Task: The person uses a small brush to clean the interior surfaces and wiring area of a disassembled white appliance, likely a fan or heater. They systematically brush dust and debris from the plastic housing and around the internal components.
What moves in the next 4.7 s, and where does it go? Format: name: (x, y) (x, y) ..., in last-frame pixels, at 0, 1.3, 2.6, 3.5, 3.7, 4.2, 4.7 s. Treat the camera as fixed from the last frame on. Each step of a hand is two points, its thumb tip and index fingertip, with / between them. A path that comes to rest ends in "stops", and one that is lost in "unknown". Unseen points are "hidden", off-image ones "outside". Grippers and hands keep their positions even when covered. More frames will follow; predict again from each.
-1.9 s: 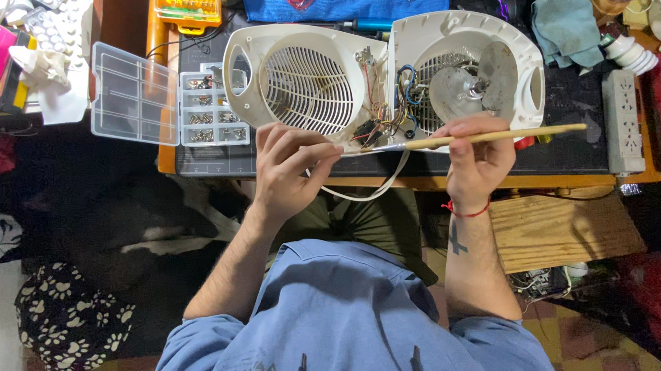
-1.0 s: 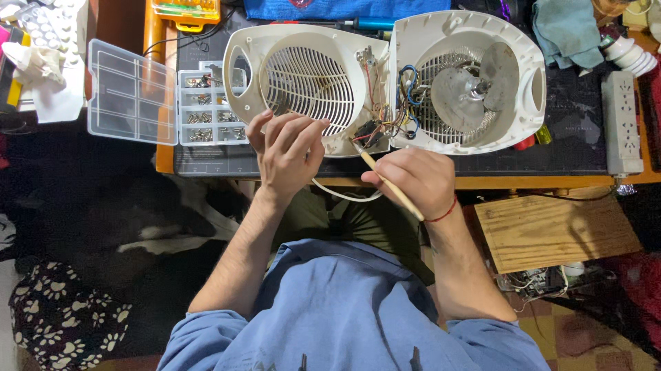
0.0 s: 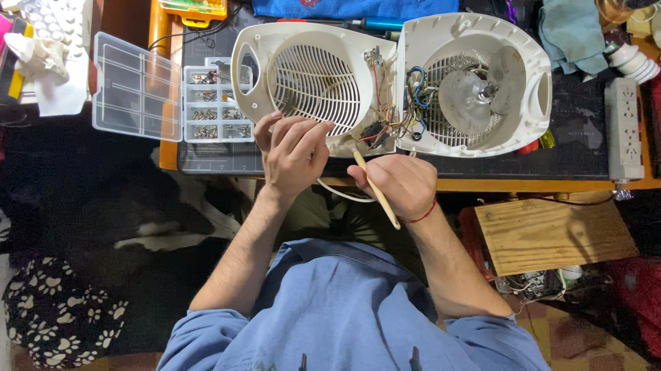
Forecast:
wooden-handled paintbrush: (374, 185) (377, 188) (427, 171) (463, 167) (471, 169) (480, 158) (479, 158)
left hand: (319, 133)/(331, 125) (320, 134)/(331, 126) (319, 134)/(330, 126) (365, 176)/(361, 171) (363, 185)/(364, 183) (348, 200)/(361, 194) (347, 200)/(362, 193)
right hand: (356, 165)/(366, 171) (356, 168)/(368, 174) (396, 160)/(403, 162) (474, 163)/(458, 158) (487, 162)/(465, 162) (503, 151)/(481, 152) (498, 149)/(480, 151)

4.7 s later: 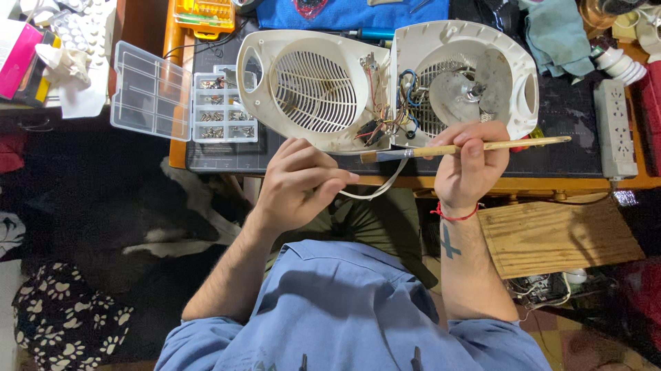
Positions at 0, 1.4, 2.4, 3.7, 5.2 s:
wooden-handled paintbrush: (465, 148) (384, 173) (373, 170) (389, 141) (409, 114)
left hand: (338, 180)/(353, 178) (319, 129)/(332, 121) (319, 130)/(331, 121) (325, 135)/(333, 122) (322, 134)/(333, 122)
right hand: (481, 138)/(466, 142) (372, 167)/(371, 166) (359, 162)/(361, 165) (370, 143)/(368, 139) (395, 113)/(385, 123)

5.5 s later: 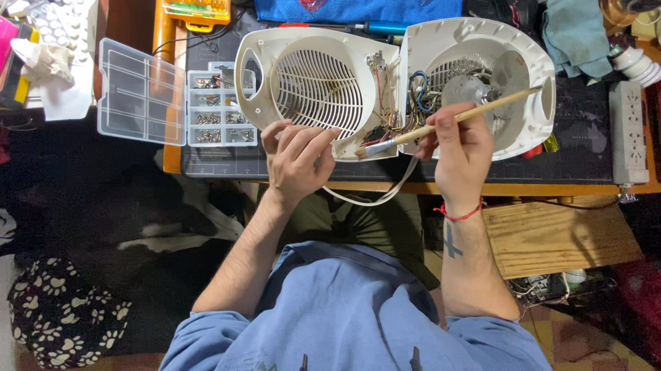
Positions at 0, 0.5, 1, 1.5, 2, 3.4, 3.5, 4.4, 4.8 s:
wooden-handled paintbrush: (447, 122) (459, 137) (474, 163) (484, 178) (485, 168) (509, 163) (503, 166) (421, 155) (415, 140)
left hand: (328, 143)/(338, 130) (330, 152)/(341, 141) (375, 215)/(373, 184) (371, 205)/(375, 205) (368, 213)/(360, 213) (367, 189)/(362, 187) (371, 192)/(366, 182) (333, 143)/(347, 138) (333, 147)/(348, 138)
right hand: (448, 110)/(431, 124) (485, 122)/(458, 130) (506, 154)/(473, 154) (504, 165)/(473, 165) (515, 160)/(481, 162) (506, 164)/(487, 160) (487, 167)/(473, 161) (407, 157)/(402, 144) (399, 143)/(397, 140)

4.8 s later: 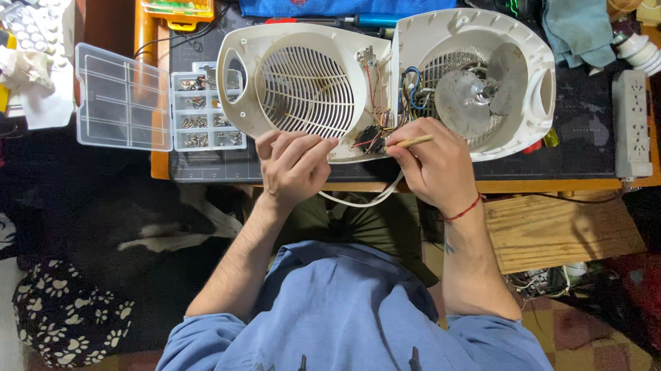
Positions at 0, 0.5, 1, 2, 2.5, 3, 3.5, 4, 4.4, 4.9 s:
wooden-handled paintbrush: (406, 143) (409, 148) (418, 149) (401, 144) (421, 142) (406, 147) (425, 151) (462, 134) (466, 144) (470, 166)
left hand: (323, 151)/(337, 141) (322, 150)/(336, 142) (323, 150)/(335, 144) (320, 148)/(333, 144) (321, 150)/(333, 146) (321, 149)/(334, 145) (320, 151)/(334, 145) (320, 150)/(334, 144) (325, 169)/(338, 164) (366, 207)/(367, 203)
right hand: (389, 148)/(388, 143) (395, 150)/(389, 143) (396, 150)/(391, 149) (384, 147)/(380, 147) (398, 145)/(395, 146) (382, 149)/(381, 151) (393, 155)/(391, 155) (463, 128)/(443, 131) (481, 136)/(456, 139) (477, 154)/(453, 152)

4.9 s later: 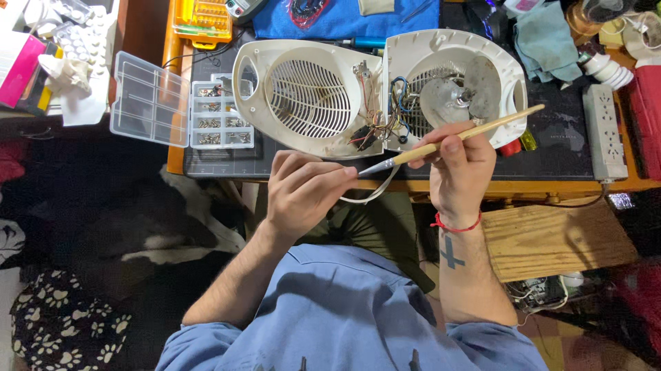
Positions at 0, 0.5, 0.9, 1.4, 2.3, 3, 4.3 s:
wooden-handled paintbrush: (446, 142) (448, 147) (461, 141) (461, 144) (461, 148) (455, 148) (444, 174)
left hand: (357, 178)/(358, 171) (352, 173)/(350, 169) (343, 177)/(340, 174) (341, 175)/(340, 172) (335, 180)/(339, 180) (343, 171)/(343, 171) (323, 133)/(333, 123)
right hand: (453, 135)/(435, 139) (429, 154)/(413, 148) (446, 147)/(428, 145) (444, 148)/(427, 147) (440, 154)/(425, 152) (438, 155)/(423, 151) (407, 165)/(412, 164)

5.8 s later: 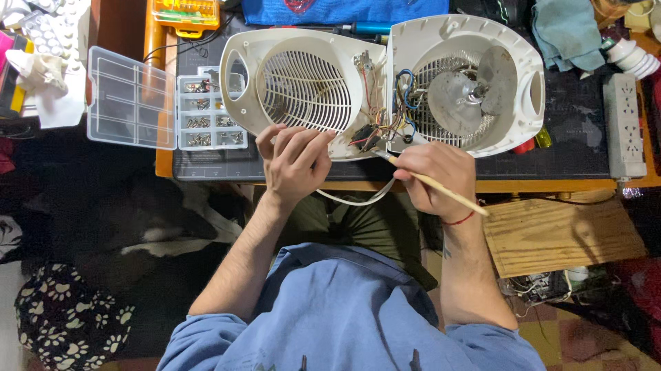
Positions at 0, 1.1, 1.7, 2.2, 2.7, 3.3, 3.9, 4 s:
wooden-handled paintbrush: (430, 181) (433, 190) (471, 159) (419, 121) (425, 109) (472, 71) (427, 51) (417, 50)
right hand: (399, 173)/(395, 167) (400, 176)/(393, 171) (429, 151)/(424, 146) (384, 126)/(382, 121) (388, 111)/(397, 98) (449, 68)/(441, 66) (415, 50)/(418, 53) (409, 47)/(414, 49)

